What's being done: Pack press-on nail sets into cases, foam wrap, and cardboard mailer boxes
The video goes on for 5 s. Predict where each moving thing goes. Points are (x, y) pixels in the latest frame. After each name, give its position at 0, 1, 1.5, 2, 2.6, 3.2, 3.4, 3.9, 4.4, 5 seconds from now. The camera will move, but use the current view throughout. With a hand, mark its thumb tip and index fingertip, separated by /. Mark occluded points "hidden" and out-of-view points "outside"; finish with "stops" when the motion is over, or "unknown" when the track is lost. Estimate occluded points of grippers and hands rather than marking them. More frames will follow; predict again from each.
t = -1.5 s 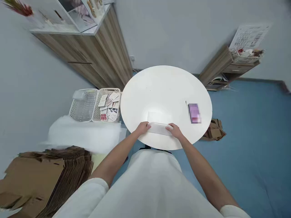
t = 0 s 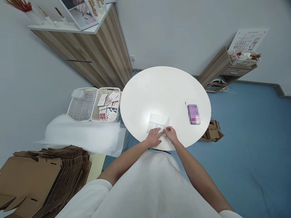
left hand: (160, 141)/(164, 132) (151, 133)/(143, 128) (152, 131)/(150, 128) (158, 132)/(158, 131) (154, 133)/(158, 130) (154, 134)/(158, 128) (154, 134)/(158, 128) (156, 136)/(157, 132) (155, 128)/(152, 128) (154, 126)/(149, 121)
right hand: (165, 131)/(166, 129) (162, 134)/(162, 125) (159, 135)/(159, 126) (158, 134)/(157, 126) (158, 132)/(158, 126) (160, 134)/(157, 128) (158, 140)/(156, 128) (159, 139)/(158, 135) (160, 128)/(159, 127) (162, 129)/(162, 126)

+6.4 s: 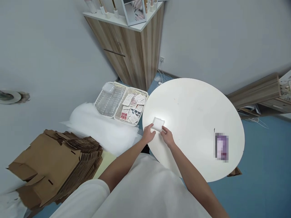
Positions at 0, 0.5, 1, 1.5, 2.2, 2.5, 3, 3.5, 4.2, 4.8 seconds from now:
white foam-wrapped nail case: (158, 124) (152, 113) stops
brown cardboard mailer box: (48, 162) (48, 162) (48, 162) (48, 162) (48, 162) (53, 162) (57, 160) (50, 161) (100, 140) (175, 142)
left hand: (154, 132)/(153, 125) (150, 123)/(148, 114) (150, 126)/(149, 118) (150, 146)/(149, 139) (95, 171)/(94, 163) (67, 177)/(65, 173) (73, 177)/(67, 172) (48, 186)/(62, 179) (74, 166)/(75, 158) (154, 148)/(155, 144)
right hand: (162, 133)/(162, 126) (154, 122)/(157, 114) (156, 125)/(160, 118) (163, 146)/(162, 141) (115, 160)/(115, 154) (78, 161)/(76, 153) (71, 155)/(74, 155) (60, 155)/(67, 147) (106, 147)/(109, 134) (201, 162)/(198, 154)

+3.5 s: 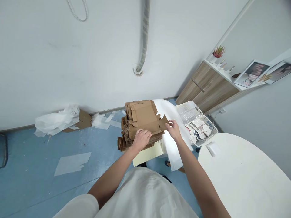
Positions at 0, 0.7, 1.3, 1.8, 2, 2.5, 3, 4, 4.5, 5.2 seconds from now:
brown cardboard mailer box: (146, 120) (183, 135) (240, 197) (237, 204) (240, 203) (239, 203) (237, 201) (236, 200) (235, 198) (232, 197)
left hand: (152, 135)/(152, 137) (164, 136)/(161, 131) (219, 181)/(220, 178) (222, 188)/(222, 186) (226, 191)/(225, 180) (219, 206)/(226, 202) (218, 201)/(228, 201) (224, 214)/(237, 197) (218, 189)/(218, 181) (215, 185)/(215, 183)
right hand: (167, 124)/(168, 122) (207, 147)/(208, 140) outside outside outside outside outside/(256, 211) outside/(244, 207) (227, 215)/(240, 205) (221, 216)/(236, 203)

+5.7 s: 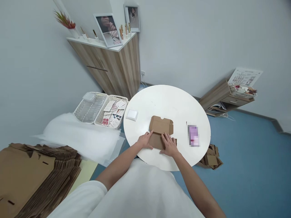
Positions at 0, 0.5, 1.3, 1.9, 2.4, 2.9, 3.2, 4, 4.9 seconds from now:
white foam-wrapped nail case: (132, 115) (132, 115) (132, 115) (132, 115) (132, 115) (133, 115) (135, 123) (166, 137) (174, 143)
brown cardboard mailer box: (161, 133) (162, 134) (165, 134) (166, 131) (167, 131) (167, 131) (167, 131) (167, 131) (167, 133)
left hand: (153, 150)/(153, 130) (154, 150)/(154, 131) (154, 143)/(154, 137) (153, 140)/(153, 137) (135, 128)/(134, 124) (133, 122)/(130, 116) (133, 127)/(132, 124) (161, 141)/(162, 137) (160, 128)/(156, 126)
right hand: (161, 152)/(162, 135) (176, 148)/(176, 144) (173, 145)/(174, 145) (173, 142)/(176, 140) (145, 137)/(145, 132) (135, 119)/(140, 115) (140, 125)/(141, 124) (171, 142)/(171, 137) (181, 133)/(180, 130)

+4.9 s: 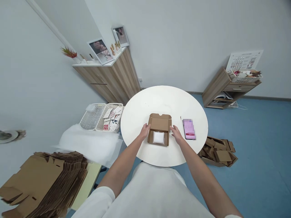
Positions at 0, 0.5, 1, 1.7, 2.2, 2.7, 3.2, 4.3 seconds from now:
brown cardboard mailer box: (160, 130) (160, 130) (160, 140) (159, 140) (159, 135) stops
left hand: (150, 125)/(148, 124) (141, 124)/(151, 125) (152, 137)/(152, 136) (152, 147)/(152, 140) (150, 139)/(148, 132) (149, 136)/(149, 132) (149, 134)/(150, 131) (150, 136)/(150, 134)
right hand: (171, 127)/(173, 125) (175, 126)/(169, 124) (171, 136)/(169, 137) (168, 152)/(168, 143) (171, 135)/(169, 132) (169, 131)/(167, 131) (169, 131)/(168, 131) (169, 137)/(169, 134)

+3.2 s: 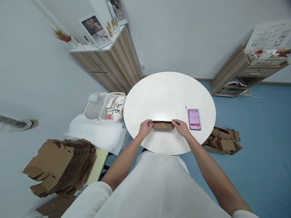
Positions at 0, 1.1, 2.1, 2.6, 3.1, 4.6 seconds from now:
brown cardboard mailer box: (162, 125) (163, 127) (161, 135) (176, 136) (246, 152) hidden
left hand: (152, 124)/(153, 121) (153, 126)/(153, 124) (154, 138)/(152, 130) (171, 141)/(165, 130) (241, 155)/(234, 141) (135, 147)/(134, 141)
right hand: (173, 122)/(172, 121) (172, 128)/(172, 124) (167, 139)/(172, 133) (187, 144)/(190, 135) (257, 162)/(262, 160) (148, 141)/(148, 140)

